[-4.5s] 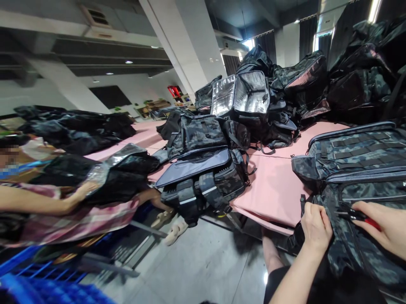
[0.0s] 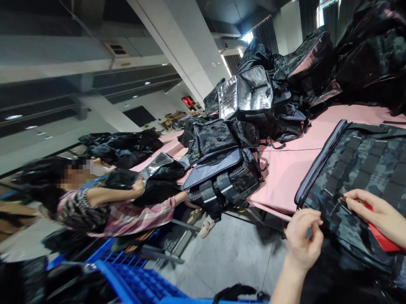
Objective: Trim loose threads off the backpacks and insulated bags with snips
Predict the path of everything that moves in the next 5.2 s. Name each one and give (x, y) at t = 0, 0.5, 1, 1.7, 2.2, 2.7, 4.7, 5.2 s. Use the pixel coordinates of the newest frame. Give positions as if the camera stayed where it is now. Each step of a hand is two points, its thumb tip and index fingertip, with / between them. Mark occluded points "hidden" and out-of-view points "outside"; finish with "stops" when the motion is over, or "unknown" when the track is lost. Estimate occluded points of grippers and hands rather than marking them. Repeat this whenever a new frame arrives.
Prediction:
camouflage backpack: (358, 198) (364, 199) (368, 203) (372, 203) (372, 203) (373, 202) (334, 206) (336, 208)
red-handled thread snips: (362, 211) (359, 206) (356, 206) (355, 215) (353, 214) (356, 202) hidden (341, 172)
left hand: (317, 224)/(320, 220) (334, 224)/(329, 209) (331, 217)/(333, 219) (325, 209)/(324, 219) (320, 208)/(320, 218) (312, 217)/(313, 237) (302, 172)/(304, 170) (304, 171)/(303, 175)
right hand: (346, 200)/(344, 202) (349, 203)/(344, 204) (347, 206)/(346, 207) (355, 215)/(355, 215) (354, 212)/(358, 216) (347, 205)/(344, 200) unknown

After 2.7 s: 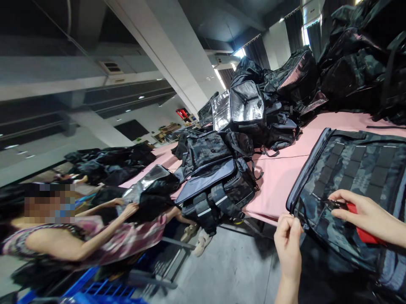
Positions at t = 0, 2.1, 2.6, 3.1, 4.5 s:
camouflage backpack: (352, 204) (321, 211) (321, 213) (314, 215) (317, 221)
red-handled thread snips: (339, 205) hidden (325, 178) hidden (293, 189)
left hand: (298, 224)/(301, 243) (290, 180)/(293, 178) (289, 179)/(289, 183) (270, 183)/(273, 186) (277, 196)/(279, 196)

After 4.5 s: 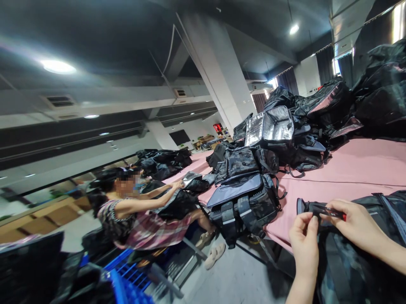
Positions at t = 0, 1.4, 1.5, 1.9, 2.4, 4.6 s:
camouflage backpack: (362, 255) (353, 256) (354, 256) (357, 257) (358, 255) (361, 253)
red-handled thread snips: (331, 213) (330, 212) (331, 212) (330, 215) (346, 219) (355, 200)
left hand: (315, 217)/(316, 217) (309, 216)/(309, 215) (310, 216)/(311, 215) (314, 218)/(315, 216) (326, 223)/(325, 224) (322, 212)/(328, 215)
right hand: (325, 216)/(328, 222) (334, 217)/(332, 209) (335, 216)/(332, 209) (337, 218)/(332, 213) (337, 209)/(329, 211) (351, 201)/(346, 200)

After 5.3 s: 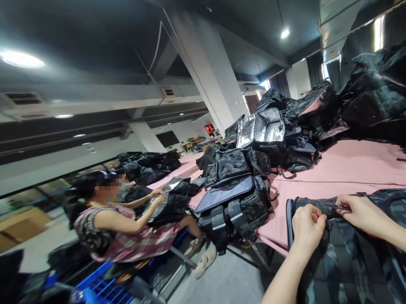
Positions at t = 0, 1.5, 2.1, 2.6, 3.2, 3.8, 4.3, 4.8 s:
camouflage backpack: (352, 252) (355, 253) (356, 251) (361, 254) (359, 254) (364, 253) (368, 251) (379, 252)
red-handled thread snips: (343, 208) (335, 217) (341, 208) (346, 213) (340, 217) (331, 213) (360, 191) outside
left hand: (322, 217)/(321, 218) (320, 215)/(322, 220) (324, 214)/(322, 219) (315, 209)/(319, 211) (312, 199)/(314, 207) (311, 200)/(313, 208) (299, 197)/(293, 186) (307, 193)/(309, 198)
right hand: (342, 210)/(340, 212) (336, 221)/(340, 222) (335, 209)/(335, 213) (335, 209)/(339, 210) (334, 214)/(338, 216) (333, 214)/(332, 212) (352, 188)/(354, 192) (398, 197)/(393, 203)

